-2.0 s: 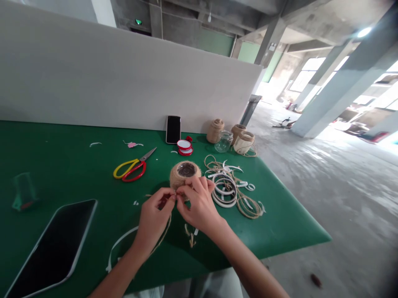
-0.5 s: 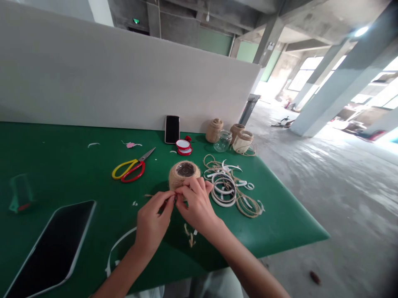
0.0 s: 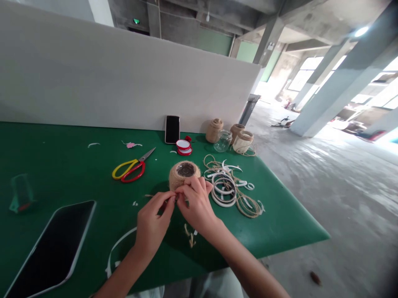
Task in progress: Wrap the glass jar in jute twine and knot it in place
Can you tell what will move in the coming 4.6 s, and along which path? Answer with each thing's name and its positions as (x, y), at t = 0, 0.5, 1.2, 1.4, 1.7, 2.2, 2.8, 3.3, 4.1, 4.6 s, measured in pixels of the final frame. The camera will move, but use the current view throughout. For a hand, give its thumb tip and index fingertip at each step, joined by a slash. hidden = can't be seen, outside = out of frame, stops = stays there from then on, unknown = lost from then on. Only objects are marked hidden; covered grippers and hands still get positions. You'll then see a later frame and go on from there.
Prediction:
jute twine strand: (175, 195) (175, 194) (175, 194) (175, 194) (176, 194) (169, 226) (168, 230) stops

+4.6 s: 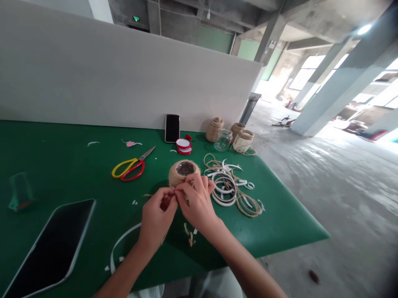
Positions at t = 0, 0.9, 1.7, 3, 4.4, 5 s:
jute twine strand: (167, 230) (167, 230) (167, 229) (175, 194) (168, 226) (176, 196)

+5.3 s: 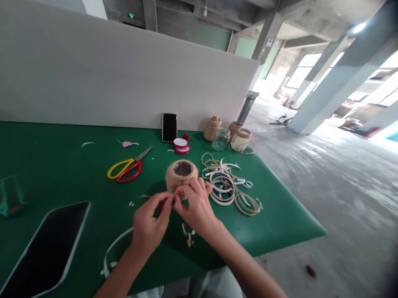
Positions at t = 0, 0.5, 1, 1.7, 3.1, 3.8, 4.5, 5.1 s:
jute twine strand: (173, 197) (165, 231) (165, 230) (174, 197) (165, 229) (164, 234) (163, 236) (162, 238)

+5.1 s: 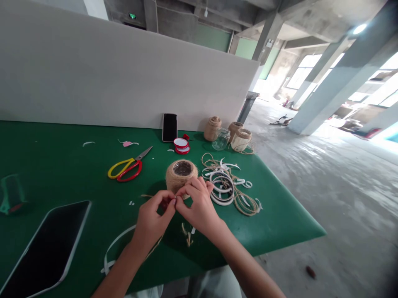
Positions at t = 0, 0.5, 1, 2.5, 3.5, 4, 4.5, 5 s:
jute twine strand: (162, 237) (162, 236) (162, 238) (161, 239) (159, 230) (173, 201) stops
left hand: (173, 200)/(174, 200) (174, 199)/(174, 202) (174, 199)/(175, 202) (171, 199)/(171, 203) (160, 198)/(160, 200) (175, 205)/(174, 202) (175, 203)/(176, 200) (176, 202)/(174, 206)

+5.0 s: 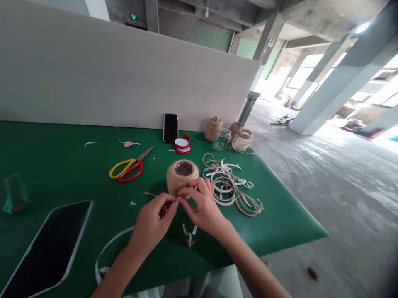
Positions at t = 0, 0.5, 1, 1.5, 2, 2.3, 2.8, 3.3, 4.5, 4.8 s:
jute twine strand: (176, 199) (176, 198) (176, 199) (156, 241) (156, 241) (155, 243) (154, 244) (178, 197) stops
left hand: (177, 202)/(175, 206) (176, 201)/(177, 203) (174, 202)/(175, 202) (177, 200)/(178, 206) (178, 200)/(179, 205) (179, 200)/(179, 205) (178, 199)/(178, 201) (177, 199)/(178, 198) (178, 200)/(177, 203) (178, 201)/(177, 205)

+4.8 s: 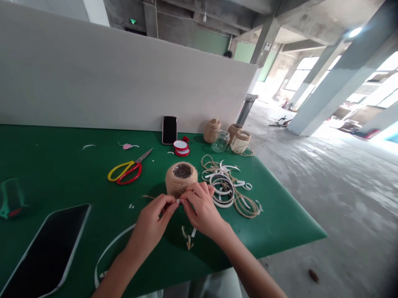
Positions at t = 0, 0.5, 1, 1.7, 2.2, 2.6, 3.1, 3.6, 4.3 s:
jute twine strand: (177, 200) (177, 201) (177, 201) (158, 231) (177, 199) (177, 199) (156, 236) stops
small white tape backing piece: (178, 201) (178, 201) (177, 204) (164, 207) (163, 233) stops
left hand: (177, 204)/(176, 208) (177, 204)/(176, 211) (176, 205)/(172, 219) (164, 200)/(163, 204) (178, 200)/(172, 213) (177, 201)/(175, 206) (171, 198)/(171, 199) (170, 195)/(169, 196) (168, 189)/(168, 191)
right hand: (184, 199)/(181, 203) (185, 199)/(183, 203) (185, 199)/(183, 202) (184, 199)/(182, 201) (183, 199)/(181, 201) (182, 201)/(181, 202) (192, 195)/(183, 187) (190, 193)/(182, 179) (189, 191)/(182, 179)

